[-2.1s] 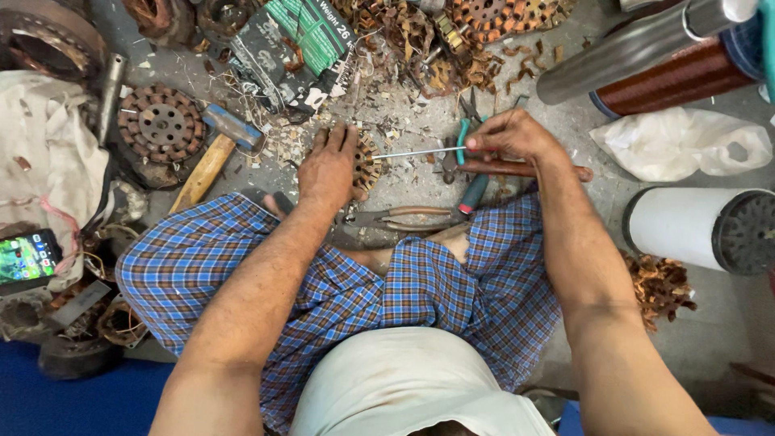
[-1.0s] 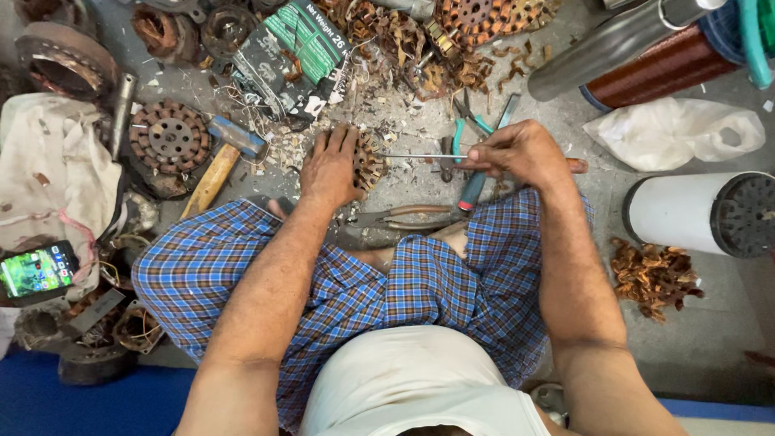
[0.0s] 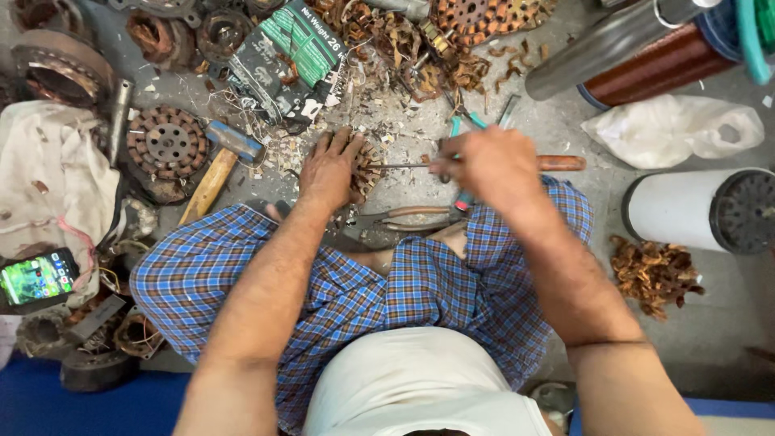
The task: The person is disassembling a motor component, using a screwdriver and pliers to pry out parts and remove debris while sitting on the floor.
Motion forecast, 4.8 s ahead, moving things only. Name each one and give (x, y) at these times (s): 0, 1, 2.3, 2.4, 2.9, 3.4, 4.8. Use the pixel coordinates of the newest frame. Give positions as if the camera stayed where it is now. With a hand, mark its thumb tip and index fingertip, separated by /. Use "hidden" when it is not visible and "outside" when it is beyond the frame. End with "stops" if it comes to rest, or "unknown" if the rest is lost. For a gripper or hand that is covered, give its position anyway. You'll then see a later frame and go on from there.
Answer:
red-handled screwdriver: (426, 165) (440, 154) (444, 166) (443, 163) (436, 169) (392, 168) (439, 156)
left hand: (357, 208)/(361, 134) (364, 202)/(346, 128) (370, 193)/(337, 123) (370, 194)/(338, 123) (366, 199)/(340, 128) (367, 197)/(342, 124) (371, 193)/(341, 124)
right hand: (432, 172)/(448, 168) (456, 149)/(457, 150) (467, 167)/(466, 164) (468, 164)/(466, 163) (470, 174)/(466, 172) (413, 187)/(413, 190) (459, 153)/(456, 153)

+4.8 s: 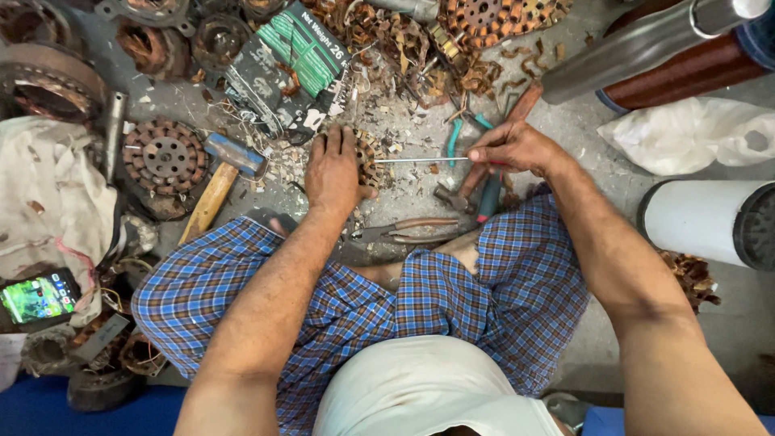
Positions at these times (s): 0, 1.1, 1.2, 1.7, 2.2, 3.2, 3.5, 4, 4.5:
red-handled screwdriver: (448, 159) (447, 172) (445, 167) (418, 185) (447, 182) (443, 167) (400, 189) (450, 185) (440, 165)
right hand: (469, 156)/(466, 155) (475, 173)/(473, 170) (471, 165)/(469, 165) (426, 196)/(442, 195) (470, 189)/(470, 181) (466, 170)/(463, 168) (423, 217)/(424, 219) (474, 196)/(473, 189) (464, 165)/(459, 160)

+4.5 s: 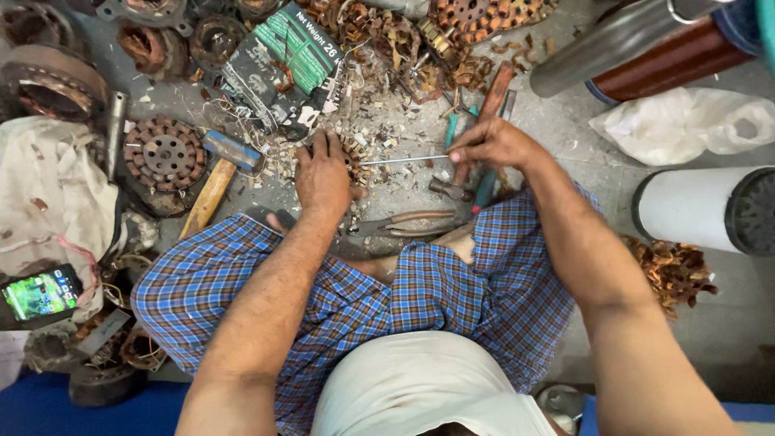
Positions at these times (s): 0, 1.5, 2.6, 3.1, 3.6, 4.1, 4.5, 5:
red-handled screwdriver: (431, 157) (435, 173) (436, 160) (415, 179) (429, 184) (428, 177) (424, 172) (414, 178)
right hand: (455, 157)/(450, 153) (462, 177)/(460, 170) (466, 156)/(463, 152) (445, 197)/(441, 193) (438, 195)/(440, 182) (450, 190)/(449, 176) (444, 182)/(437, 172) (439, 183)/(441, 188)

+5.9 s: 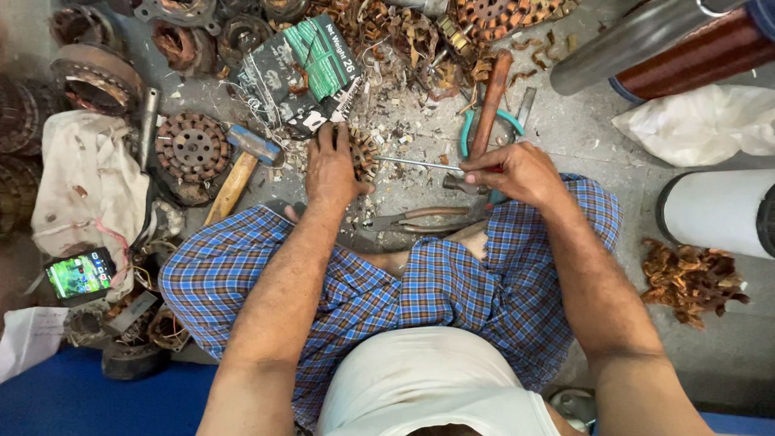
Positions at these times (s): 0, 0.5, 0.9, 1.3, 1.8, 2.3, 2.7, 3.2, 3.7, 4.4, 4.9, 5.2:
red-handled screwdriver: (443, 167) (446, 155) (442, 158) (390, 172) (444, 158) (441, 160) (431, 173) (442, 165) (444, 158) (441, 170) (441, 131) (448, 139)
right hand: (467, 182)/(464, 166) (476, 160)/(468, 151) (469, 159)/(463, 151) (405, 202)/(413, 207) (467, 175)/(465, 163) (467, 167)/(460, 157) (454, 192)/(451, 184) (458, 181)/(457, 168) (466, 173)/(465, 162) (461, 184)/(460, 175) (471, 124)/(462, 117) (478, 136)/(471, 131)

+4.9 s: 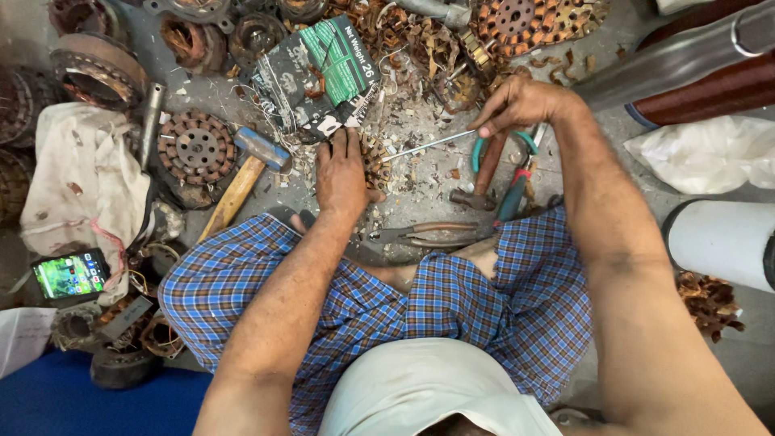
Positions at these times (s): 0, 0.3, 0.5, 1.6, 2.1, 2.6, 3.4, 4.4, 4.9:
slotted round motor stator: (372, 165) (371, 164) (371, 164) (386, 163) (400, 196) (399, 205) (340, 132) (356, 144) (341, 127)
red-handled screwdriver: (451, 138) (456, 146) (452, 145) (482, 209) (446, 230) stops
teal-handled needle-nose pliers: (487, 136) (487, 136) (487, 136) (487, 136) (487, 136) (487, 136) (507, 114) (532, 160) (420, 225)
small hammer with reddish wooden handle: (494, 145) (494, 145) (494, 145) (494, 145) (494, 145) (513, 141) (394, 229) stops
left hand: (383, 202)/(346, 128) (385, 201)/(349, 127) (384, 200)/(349, 126) (384, 189)/(387, 117) (398, 198)/(375, 145) (386, 188)/(376, 190) (291, 144)/(315, 121) (302, 130)/(327, 120) (284, 126)/(318, 104)
right hand: (483, 134)/(474, 126) (489, 146)/(482, 140) (479, 145)/(472, 141) (496, 231)/(498, 209) (468, 195)/(486, 190) (468, 166)/(502, 141) (475, 144)/(509, 125) (513, 194)/(511, 169) (455, 279)/(446, 293)

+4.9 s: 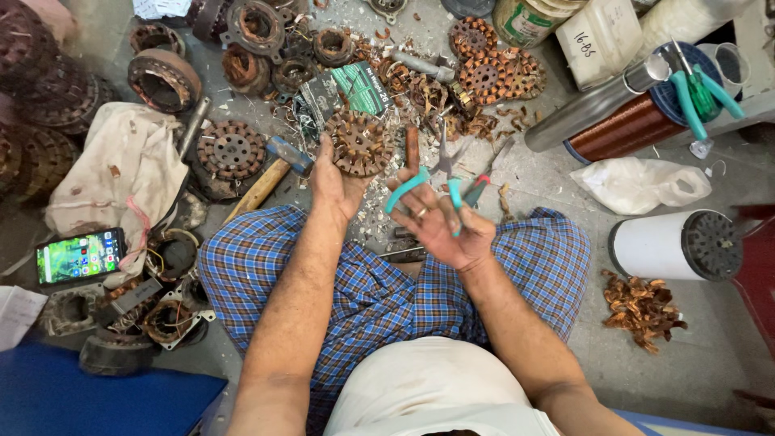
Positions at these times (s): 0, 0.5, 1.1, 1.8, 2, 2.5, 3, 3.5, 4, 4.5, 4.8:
slotted round motor stator: (360, 144) (362, 146) (366, 153) (367, 146) (376, 150) (366, 148) (392, 176) (371, 159) (376, 152) (381, 155) (394, 163)
teal-handled needle-nose pliers: (441, 172) (421, 187) (398, 197) (409, 211) (402, 206) (392, 205) (421, 253) (502, 144) (453, 183) (427, 209) (427, 217)
left hand: (320, 136)/(341, 130) (324, 131)/(338, 130) (327, 132)/(333, 137) (328, 129)/(334, 129) (335, 130)/(338, 130) (327, 132)/(333, 129) (355, 143)/(368, 144) (348, 140)/(345, 144) (345, 130)/(354, 137) (348, 130)/(346, 146) (366, 134)/(368, 142)
right hand: (466, 212)/(457, 233) (422, 207)/(423, 193) (404, 216)/(389, 214) (420, 214)/(401, 230) (414, 208)/(398, 223) (388, 212)/(388, 231) (422, 242)/(429, 280) (493, 161)/(496, 158) (453, 200)/(449, 197) (433, 214)/(421, 225) (444, 211)/(429, 233)

